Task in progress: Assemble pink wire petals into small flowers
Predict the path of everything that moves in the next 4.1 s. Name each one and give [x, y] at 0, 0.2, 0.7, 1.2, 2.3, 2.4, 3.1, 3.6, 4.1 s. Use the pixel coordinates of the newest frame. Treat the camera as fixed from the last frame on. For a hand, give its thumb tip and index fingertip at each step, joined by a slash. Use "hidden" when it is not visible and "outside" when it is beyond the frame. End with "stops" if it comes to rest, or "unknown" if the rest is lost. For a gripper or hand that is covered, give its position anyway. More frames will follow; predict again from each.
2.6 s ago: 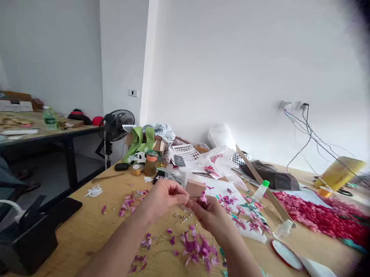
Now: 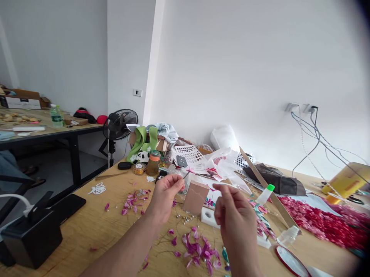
pink wire flower sprig: [188, 172] [198, 183] [209, 183] [207, 183] [207, 184] [206, 184] [201, 180] [196, 190] [195, 230]
left hand: [186, 181]/[184, 182] [195, 189]/[194, 192] [196, 188]/[200, 193] [200, 192]/[201, 195] [204, 196]/[202, 199] [203, 195]/[202, 199] [195, 191]/[194, 195] [182, 191]/[186, 198] [190, 216]/[193, 227]
right hand: [222, 186]/[217, 187] [197, 191]/[195, 186] [205, 189]/[202, 194] [202, 191]/[200, 195] [203, 191]/[202, 197] [203, 191]/[202, 198] [198, 190]/[194, 191] [190, 203]/[185, 210] [198, 207]/[198, 220]

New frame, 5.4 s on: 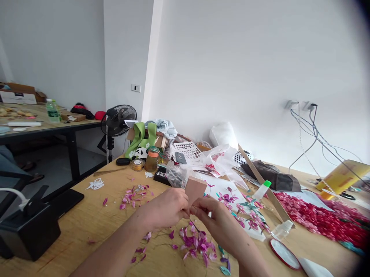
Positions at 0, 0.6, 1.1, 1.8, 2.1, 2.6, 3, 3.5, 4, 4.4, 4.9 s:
pink wire flower sprig: [195, 228] [207, 197] [189, 170] [187, 168] [202, 179] [206, 180] [201, 179] [206, 179] [196, 181] [192, 183] [190, 182]
left hand: [190, 216]/[192, 224] [191, 193]/[187, 196] [185, 178]/[182, 182] [184, 177]/[182, 179] [198, 190]/[198, 195] [202, 191]/[202, 199] [196, 190]/[195, 193] [198, 188]/[198, 193] [195, 188]/[194, 189] [195, 188]/[193, 191] [192, 187]/[190, 189]
right hand: [193, 207]/[195, 220] [189, 201]/[189, 211] [190, 193]/[192, 185] [235, 186]/[227, 186] [194, 186]/[193, 190] [200, 185]/[199, 196] [196, 186]/[194, 194] [199, 185]/[198, 194] [193, 191]/[195, 201] [191, 192]/[191, 200] [190, 194]/[188, 199]

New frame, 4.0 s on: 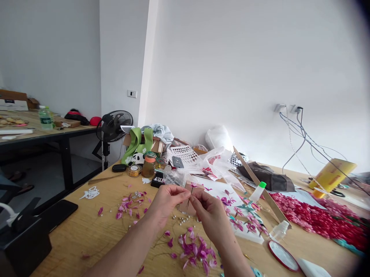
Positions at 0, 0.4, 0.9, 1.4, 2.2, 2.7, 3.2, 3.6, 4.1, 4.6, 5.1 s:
pink wire flower sprig: [193, 186] [189, 188] [187, 187] [188, 186] [189, 186] [187, 185] [191, 185] [189, 185] [189, 183] [184, 180] [185, 180]

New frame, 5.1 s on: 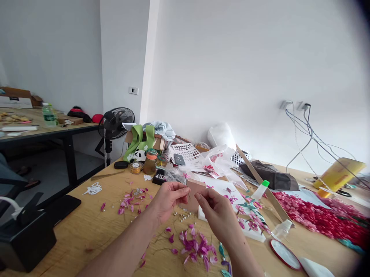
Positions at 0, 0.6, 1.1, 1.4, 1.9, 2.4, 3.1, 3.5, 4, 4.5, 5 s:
left hand: [192, 190]/[190, 193] [191, 188]/[190, 191] [191, 189]/[190, 192] [191, 188]/[189, 190] [189, 186]/[188, 188] [190, 186]/[188, 188] [191, 187]/[188, 190] [194, 190]/[189, 195] [191, 189]/[189, 192] [197, 195]/[191, 199] [198, 195]/[192, 199]

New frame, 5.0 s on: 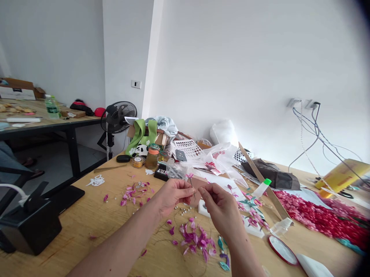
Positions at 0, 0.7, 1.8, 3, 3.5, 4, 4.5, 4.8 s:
pink wire flower sprig: [190, 177] [191, 176] [186, 171] [181, 168] [180, 167] [178, 167] [180, 169] [183, 170]
left hand: [201, 190]/[195, 194] [200, 190]/[197, 191] [196, 182]/[194, 184] [192, 179]/[191, 180] [192, 178]/[190, 179] [191, 177]/[188, 181] [193, 179]/[190, 186] [194, 181]/[192, 185]
right hand: [199, 188]/[199, 196] [197, 188]/[195, 196] [201, 185]/[199, 181] [195, 190]/[192, 186] [195, 191]/[191, 185] [195, 191]/[191, 189] [198, 188]/[194, 189] [195, 187]/[193, 191]

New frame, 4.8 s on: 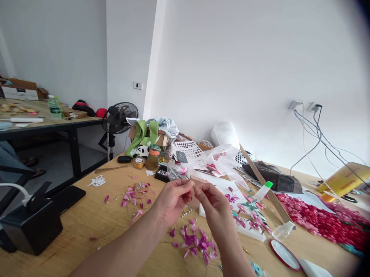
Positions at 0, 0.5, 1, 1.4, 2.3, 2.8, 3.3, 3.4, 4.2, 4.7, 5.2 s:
left hand: [195, 182]/[194, 187] [195, 181]/[193, 184] [194, 180]/[194, 185] [194, 181]/[193, 186] [199, 185]/[196, 194] [193, 180]/[191, 185] [194, 181]/[191, 187] [195, 182]/[191, 188] [193, 181]/[190, 187] [195, 183]/[193, 189] [194, 182]/[193, 182]
right hand: [197, 189]/[194, 193] [196, 191]/[193, 190] [196, 191]/[193, 187] [197, 191]/[194, 193] [197, 191]/[196, 200] [192, 194]/[190, 187] [196, 195]/[192, 196] [196, 193]/[194, 199] [195, 194]/[189, 191] [193, 189]/[193, 201] [207, 186]/[199, 182]

